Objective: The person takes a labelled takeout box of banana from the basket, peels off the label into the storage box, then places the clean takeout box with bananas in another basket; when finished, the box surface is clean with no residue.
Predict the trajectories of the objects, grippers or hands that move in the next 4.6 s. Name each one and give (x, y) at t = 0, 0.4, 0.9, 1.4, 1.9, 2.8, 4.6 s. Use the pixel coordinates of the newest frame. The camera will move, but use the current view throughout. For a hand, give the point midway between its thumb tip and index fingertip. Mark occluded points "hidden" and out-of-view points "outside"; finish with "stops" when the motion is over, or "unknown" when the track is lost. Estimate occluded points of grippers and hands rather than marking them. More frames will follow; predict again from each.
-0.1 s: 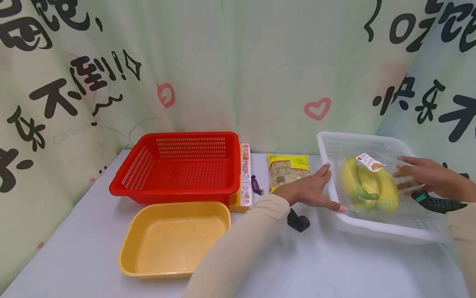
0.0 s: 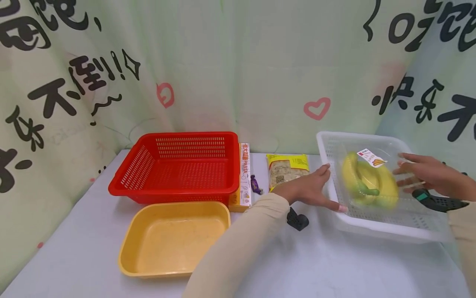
clear plastic box of bananas: hidden (373, 169) (367, 160) (353, 166) (328, 175) (302, 212) (292, 258)
white banana label sticker: (371, 159) (378, 148) (373, 139) (354, 144) (324, 155) (289, 201) (274, 254)
left hand: (342, 186) (342, 186) (341, 181) (308, 148) (301, 150) (271, 200) unknown

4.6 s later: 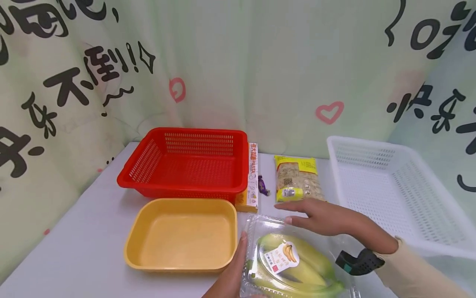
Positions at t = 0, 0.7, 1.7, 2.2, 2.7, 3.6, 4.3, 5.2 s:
white banana label sticker: (281, 257) (282, 249) (282, 252) (282, 253) (283, 252) (286, 251) (288, 251) (297, 244)
right hand: (284, 216) (293, 239) (290, 236) (291, 237) (294, 239) (300, 237) (303, 239) unknown

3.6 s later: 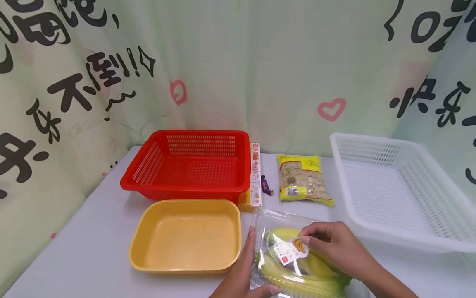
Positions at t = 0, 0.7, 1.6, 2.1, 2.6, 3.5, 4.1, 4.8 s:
white banana label sticker: (291, 250) (293, 250) (300, 243) (305, 239) (292, 238) (231, 227) (204, 232) (196, 239)
left hand: (270, 250) (271, 251) (270, 250) (271, 252) (272, 256) (207, 235) (164, 227) (163, 231)

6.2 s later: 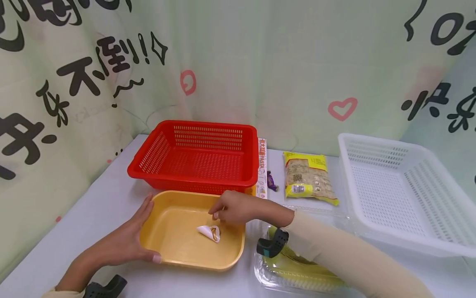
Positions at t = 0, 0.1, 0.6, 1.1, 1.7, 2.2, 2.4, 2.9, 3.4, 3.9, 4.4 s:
clear plastic box of bananas: (306, 256) (306, 256) (306, 256) (306, 256) (306, 256) (306, 256) (306, 256) (312, 250) (310, 246) (308, 237) (298, 213)
left hand: (168, 221) (168, 221) (174, 210) (211, 218) (244, 227) (272, 248) (276, 248) (277, 248) (275, 243) (271, 231) (262, 207)
right hand: (220, 215) (223, 213) (249, 204) (283, 209) (320, 224) (348, 239) (361, 244) (365, 255) (361, 251) (362, 246) (349, 225)

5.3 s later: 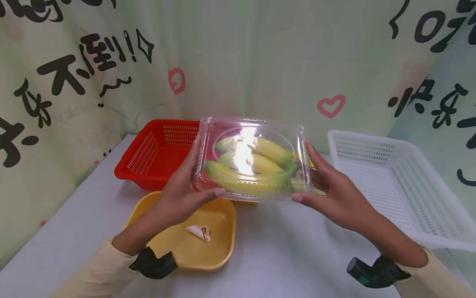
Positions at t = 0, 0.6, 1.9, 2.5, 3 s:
clear plastic box of bananas: (252, 161) (230, 138) (198, 153) (198, 156) (199, 158)
left hand: (220, 162) (200, 139) (176, 152) (177, 156) (178, 157)
right hand: (303, 170) (275, 144) (232, 155) (230, 160) (238, 154)

